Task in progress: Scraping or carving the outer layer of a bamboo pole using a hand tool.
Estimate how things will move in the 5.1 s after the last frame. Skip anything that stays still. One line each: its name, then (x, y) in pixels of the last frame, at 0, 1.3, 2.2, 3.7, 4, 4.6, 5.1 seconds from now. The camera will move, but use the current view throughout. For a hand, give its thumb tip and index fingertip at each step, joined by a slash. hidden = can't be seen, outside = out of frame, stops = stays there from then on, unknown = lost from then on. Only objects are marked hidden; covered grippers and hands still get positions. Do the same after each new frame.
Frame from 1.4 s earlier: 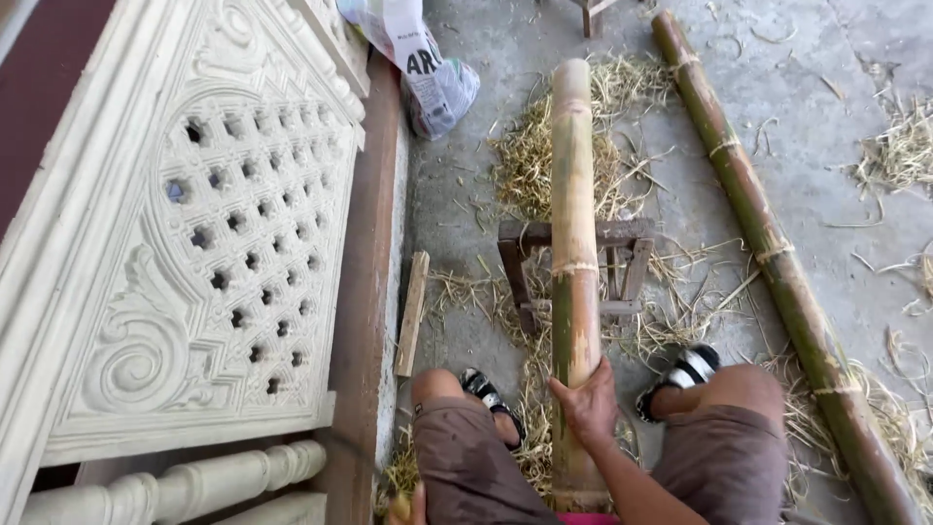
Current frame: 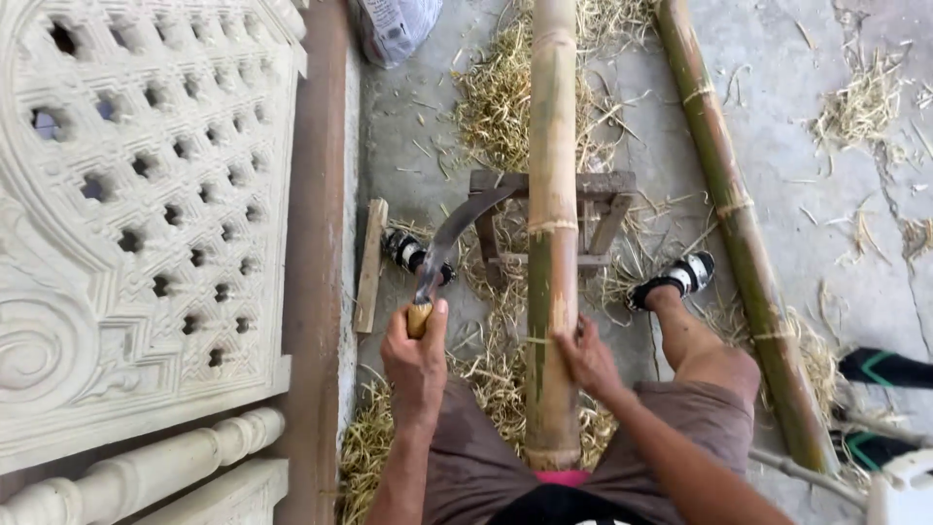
curved sickle knife: (445, 245) (561, 188) (573, 320) (561, 284) (566, 282) (567, 263) (567, 171)
left hand: (442, 313)/(438, 295) (552, 192)/(527, 206) (558, 316)/(536, 327) (551, 291)/(533, 289) (553, 289)/(534, 281) (549, 262)/(535, 262) (555, 172)/(535, 184)
right hand: (553, 329)/(579, 316) (585, 193)/(604, 201) (604, 319)/(621, 327) (586, 293)/(606, 301) (585, 293)/(605, 304) (590, 275)/(606, 280) (591, 179)/(605, 187)

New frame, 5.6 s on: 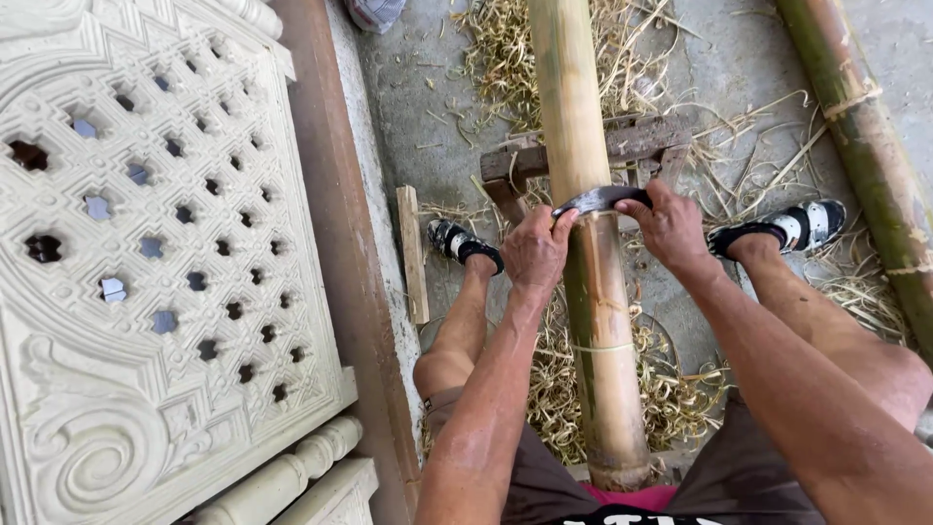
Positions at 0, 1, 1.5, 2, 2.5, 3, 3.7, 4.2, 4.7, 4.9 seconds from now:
curved sickle knife: (592, 200) (577, 136) (591, 281) (583, 191) (575, 162) (604, 298) (563, 141) (581, 210) (596, 375) (578, 256)
left hand: (574, 211)/(549, 225) (558, 151)/(540, 166) (578, 294)/(561, 305) (562, 202)/(551, 211) (559, 174)/(543, 190) (582, 312)/(561, 329) (544, 156)/(531, 174) (565, 224)/(547, 239) (575, 379)/(554, 390) (556, 271)/(544, 289)
right hand: (617, 203)/(650, 208) (610, 132)/(634, 137) (627, 284)/(653, 290) (615, 192)/(641, 193) (605, 163)/(630, 164) (636, 304)/(661, 311) (595, 141)/(621, 135) (607, 214)/(640, 211) (630, 388)/(658, 389) (615, 253)/(639, 260)

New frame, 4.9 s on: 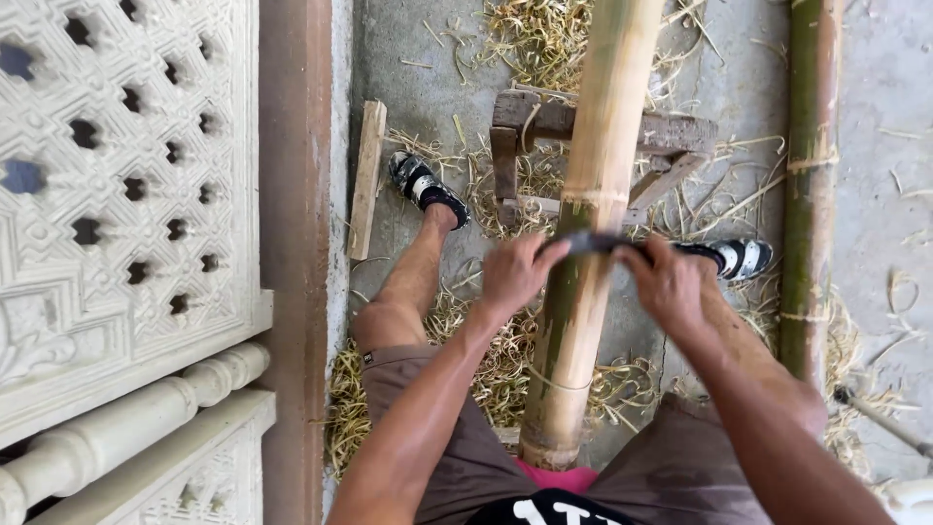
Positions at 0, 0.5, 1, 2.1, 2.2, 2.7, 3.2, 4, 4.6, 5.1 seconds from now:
curved sickle knife: (586, 242) (603, 152) (578, 308) (585, 219) (580, 248) (560, 290) (589, 128) (544, 359) (591, 128) (573, 257)
left hand: (562, 251)/(537, 266) (584, 163)/(558, 178) (558, 318)/(533, 323) (567, 232)/(543, 244) (564, 263)/(538, 271) (538, 296)/(518, 303) (574, 136)/(550, 145) (531, 363)/(507, 362) (579, 143)/(551, 152) (553, 265)/(533, 269)
right hand: (624, 250)/(642, 264) (638, 158)/(661, 172) (609, 323)/(632, 340) (623, 226)/(648, 239) (621, 261)/(645, 277) (594, 306)/(614, 316) (623, 137)/(655, 149) (585, 379)/(610, 396) (624, 150)/(655, 160) (607, 274)/(635, 289)

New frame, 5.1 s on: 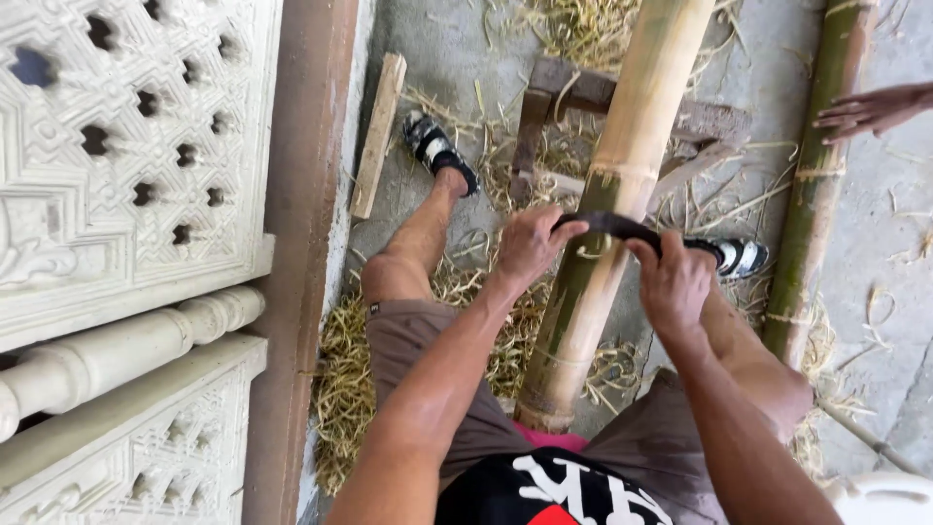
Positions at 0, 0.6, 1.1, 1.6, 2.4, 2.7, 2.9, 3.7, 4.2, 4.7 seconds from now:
curved sickle knife: (601, 222) (618, 192) (659, 102) (647, 177) (655, 93) (669, 100) (653, 151) (637, 197) (665, 115) (596, 344)
left hand: (581, 226)/(557, 231) (601, 194)/(569, 207) (650, 110)/(607, 118) (631, 180)/(594, 193) (640, 97)/(606, 111) (651, 107)/(614, 117) (643, 156)/(604, 162) (627, 201)/(592, 213) (649, 126)/(611, 138) (590, 348)/(557, 348)
right hand: (633, 241)/(658, 260) (652, 210)/(662, 223) (687, 123)/(693, 137) (675, 198)/(680, 202) (677, 118)/(678, 127) (688, 124)/(695, 128) (668, 171)/(673, 178) (657, 217)/(662, 228) (687, 137)/(692, 146) (629, 352)/(635, 352)

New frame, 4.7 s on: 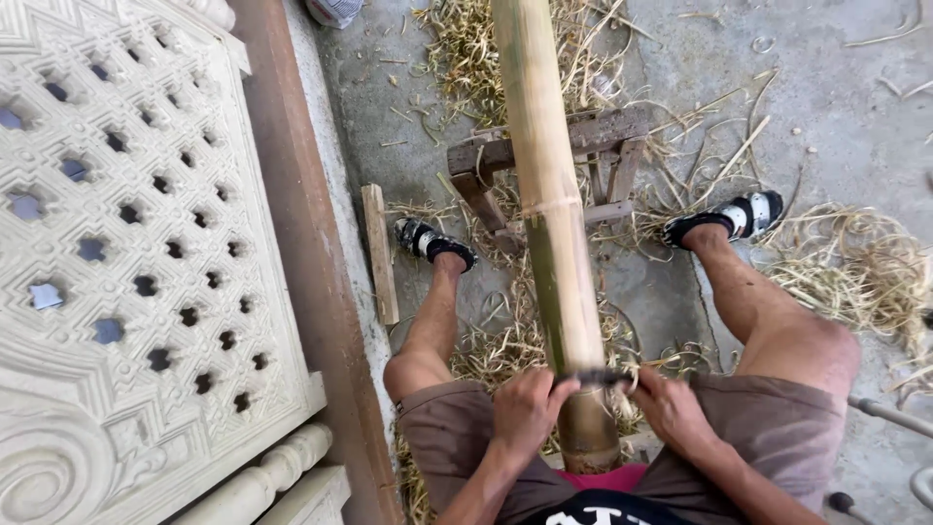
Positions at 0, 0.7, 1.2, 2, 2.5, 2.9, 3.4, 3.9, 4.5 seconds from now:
curved sickle knife: (589, 378) (544, 169) (572, 295) (540, 196) (581, 374) (417, 325) (411, 342) (410, 349) (432, 333)
partly scraped pale bamboo pole: (554, 217) (554, 217) (554, 217) (554, 217) (554, 217) (562, 234) (545, 226) (538, 244) (543, 240)
left hand: (576, 385)/(549, 397) (530, 183)/(507, 202) (561, 308)/(533, 326) (524, 210)/(508, 232) (557, 384)/(536, 398) (424, 360)/(440, 375) (411, 382)/(431, 394) (412, 386)/(429, 416) (421, 389)/(435, 393)
right hand: (628, 372)/(638, 369) (574, 169)/(589, 173) (604, 299)/(622, 306) (569, 196)/(590, 198) (643, 369)/(654, 375) (583, 331)/(620, 309) (533, 333)/(595, 312) (548, 350)/(588, 320) (542, 342)/(593, 319)

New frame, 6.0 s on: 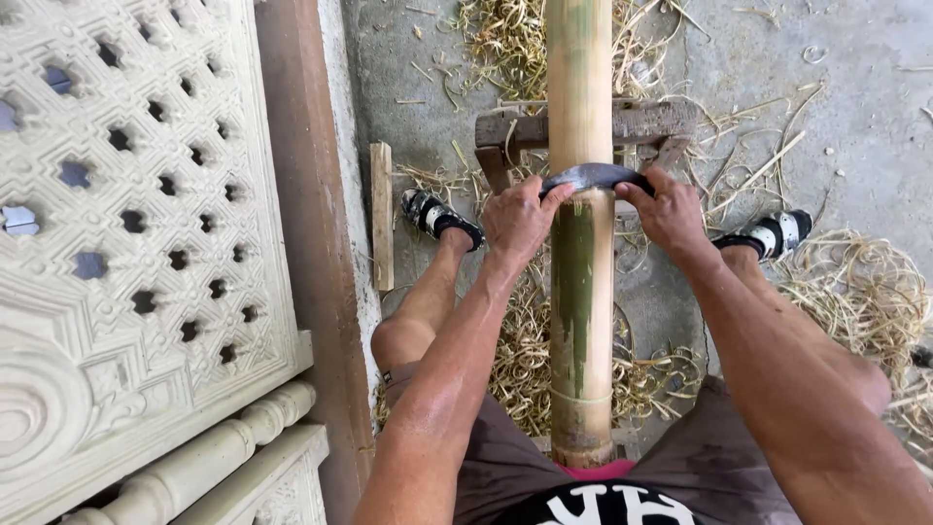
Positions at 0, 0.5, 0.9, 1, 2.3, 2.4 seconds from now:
curved sickle knife: (585, 176) (581, 333) (577, 197) (579, 166) (572, 165) (573, 152)
left hand: (571, 189)/(539, 204) (568, 345)/(535, 352) (558, 216)/(533, 233) (564, 178)/(541, 195) (556, 177)/(532, 196) (557, 167)/(533, 182)
right hand: (622, 185)/(635, 195) (617, 346)/(635, 357) (612, 204)/(627, 214) (615, 167)/(629, 177) (609, 167)/(627, 177) (605, 162)/(624, 161)

